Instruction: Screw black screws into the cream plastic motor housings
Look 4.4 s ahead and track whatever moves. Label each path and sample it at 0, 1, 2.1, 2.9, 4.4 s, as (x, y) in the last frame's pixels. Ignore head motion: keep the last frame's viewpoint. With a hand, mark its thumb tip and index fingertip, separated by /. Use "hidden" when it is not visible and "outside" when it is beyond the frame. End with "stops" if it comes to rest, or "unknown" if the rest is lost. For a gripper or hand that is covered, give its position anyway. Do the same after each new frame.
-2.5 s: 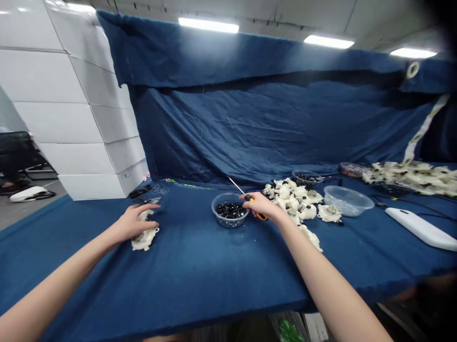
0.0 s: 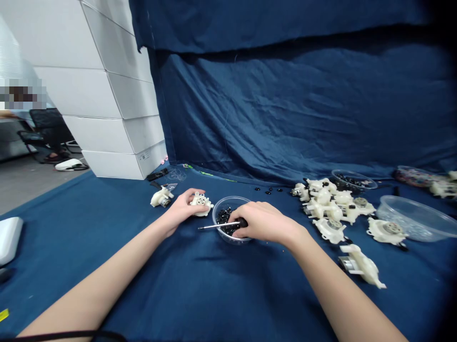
cream plastic motor housing: (201, 204) (208, 199) (216, 218) (217, 226) (214, 238)
orange and black screwdriver: (241, 223) (257, 199) (262, 207) (256, 215) (253, 228)
small black screw: hidden hidden (239, 203) (231, 215) (225, 221)
left hand: (212, 207)/(206, 193) (217, 213)/(208, 184) (215, 204)/(231, 207) (218, 204)/(231, 211) (227, 215)/(225, 219)
right hand: (236, 234)/(233, 229) (242, 198)/(250, 206) (239, 208)/(237, 202) (235, 216)/(234, 219) (227, 225)/(222, 218)

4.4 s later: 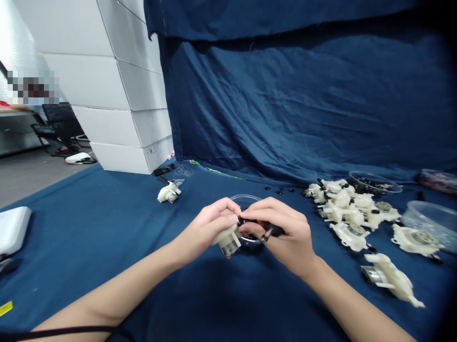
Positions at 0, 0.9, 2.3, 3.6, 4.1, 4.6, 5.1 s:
cream plastic motor housing: (228, 238) (226, 239) (199, 206) (200, 205) (201, 200) (202, 199) (197, 205)
orange and black screwdriver: (273, 230) (267, 233) (249, 209) (249, 207) (251, 207) (253, 208) (254, 211)
small black screw: (241, 220) (238, 219) (198, 186) (199, 187) (204, 182) (205, 183) (205, 193)
left hand: (244, 214)/(239, 219) (246, 215)/(236, 224) (197, 183)/(197, 188) (198, 184)/(197, 188) (204, 184)/(205, 180) (211, 193)/(207, 174) (207, 197)/(206, 191)
right hand: (243, 225)/(238, 218) (241, 226)/(237, 220) (246, 215)/(238, 199) (246, 215)/(237, 198) (249, 213)/(239, 197) (250, 213)/(241, 198) (251, 215)/(243, 208)

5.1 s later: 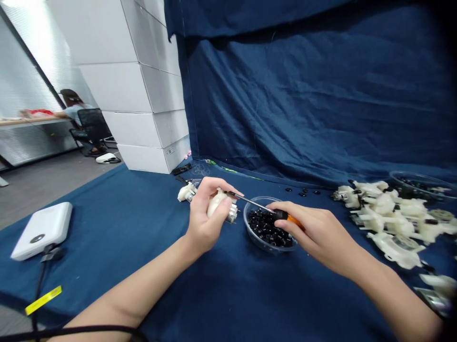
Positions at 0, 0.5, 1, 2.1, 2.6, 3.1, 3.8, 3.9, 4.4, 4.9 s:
cream plastic motor housing: (222, 206) (228, 211) (232, 212) (236, 214) stops
orange and black screwdriver: (280, 214) (294, 220) (290, 222) (299, 221) (301, 218) stops
small black screw: (229, 194) (237, 201) (236, 198) (239, 198) stops
left hand: (232, 198)/(230, 192) (244, 211)/(242, 202) (246, 211)/(246, 198) (254, 222)/(253, 196) (255, 224)/(257, 196) (255, 224)/(257, 197) (255, 223)/(256, 198) (255, 224)/(257, 200) (255, 223)/(255, 198) (255, 220)/(253, 197)
right hand: (277, 218)/(267, 210) (290, 227)/(284, 209) (294, 229)/(279, 209) (295, 228)/(298, 211) (302, 225)/(301, 214) (305, 222)/(304, 212) (305, 223)/(303, 214) (306, 223)/(302, 214) (303, 223)/(302, 213) (305, 222)/(306, 214)

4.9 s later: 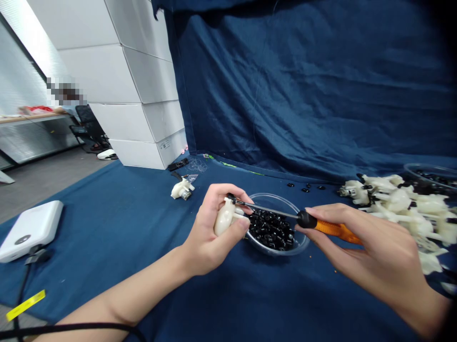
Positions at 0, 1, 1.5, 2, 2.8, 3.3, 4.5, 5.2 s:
cream plastic motor housing: (227, 218) (228, 219) (229, 219) (228, 216) (228, 216) (231, 219) (233, 217) (234, 207)
left hand: (249, 224)/(246, 198) (251, 228)/(248, 198) (251, 225)/(247, 199) (252, 222)/(245, 198) (251, 225)/(247, 199) (252, 231)/(256, 200) (255, 230)/(254, 195) (254, 204)/(248, 189)
right hand: (308, 225)/(309, 216) (311, 222)/(308, 212) (309, 222)/(308, 215) (303, 225)/(305, 216) (305, 228)/(304, 216) (310, 222)/(309, 213) (308, 226)/(309, 216) (297, 225)/(302, 215)

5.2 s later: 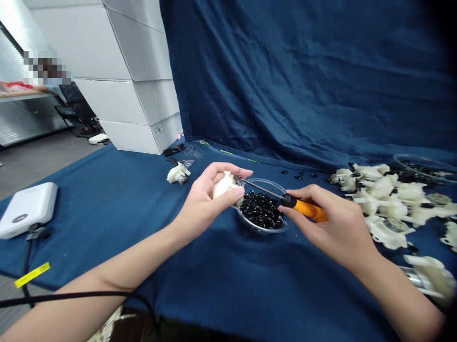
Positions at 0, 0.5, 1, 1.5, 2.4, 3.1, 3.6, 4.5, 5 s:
cream plastic motor housing: (226, 188) (222, 185) (214, 182) (216, 189) (249, 218) (257, 232) (250, 251) (244, 249) (233, 220)
orange and black screwdriver: (289, 200) (314, 187) (280, 199) (307, 191) (317, 208) (315, 215) (309, 223) (301, 227) (299, 205)
small black screw: hidden hidden hidden (274, 193) (275, 207) (270, 212) (264, 226) (259, 226) (241, 193)
left hand: (245, 186)/(240, 172) (228, 167)/(231, 160) (218, 167)/(216, 165) (222, 172)/(223, 167) (266, 212)/(270, 201) (266, 210)/(259, 211) (269, 216)/(268, 233) (269, 220)/(260, 228) (246, 190)/(237, 195)
right hand: (285, 207)/(290, 198) (299, 193)/(299, 183) (270, 214)/(272, 208) (272, 187)/(270, 191) (275, 211)/(273, 206) (272, 210)/(266, 207) (267, 221)/(261, 221) (262, 222)/(254, 219) (279, 205)/(277, 191)

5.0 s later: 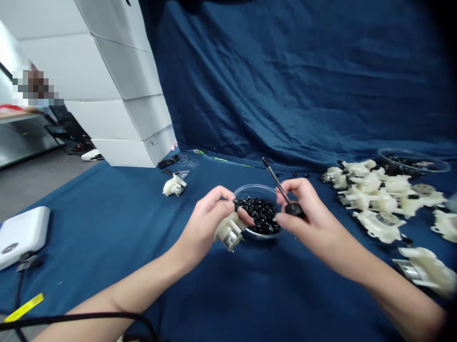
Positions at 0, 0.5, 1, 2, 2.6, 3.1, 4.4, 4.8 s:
cream plastic motor housing: (230, 231) (207, 205) (209, 208) (216, 207) (215, 208) (217, 209) (221, 206) (217, 201)
orange and black screwdriver: (293, 209) (266, 203) (266, 204) (274, 208) (271, 211) (274, 208) (280, 206) (278, 206)
small black screw: (236, 203) (206, 182) (210, 185) (215, 190) (216, 192) (218, 193) (222, 187) (223, 182)
left hand: (240, 200)/(232, 205) (209, 181)/(205, 184) (212, 183)/(207, 186) (234, 203)/(228, 185) (235, 204)/(232, 193) (238, 202)/(235, 195) (243, 212)/(232, 184) (243, 202)/(239, 184)
right hand: (273, 211)/(271, 197) (272, 212)/(255, 195) (272, 214)/(255, 198) (274, 216)/(258, 198) (271, 214)/(254, 200) (277, 212)/(261, 197) (281, 213)/(265, 197) (278, 212)/(263, 194)

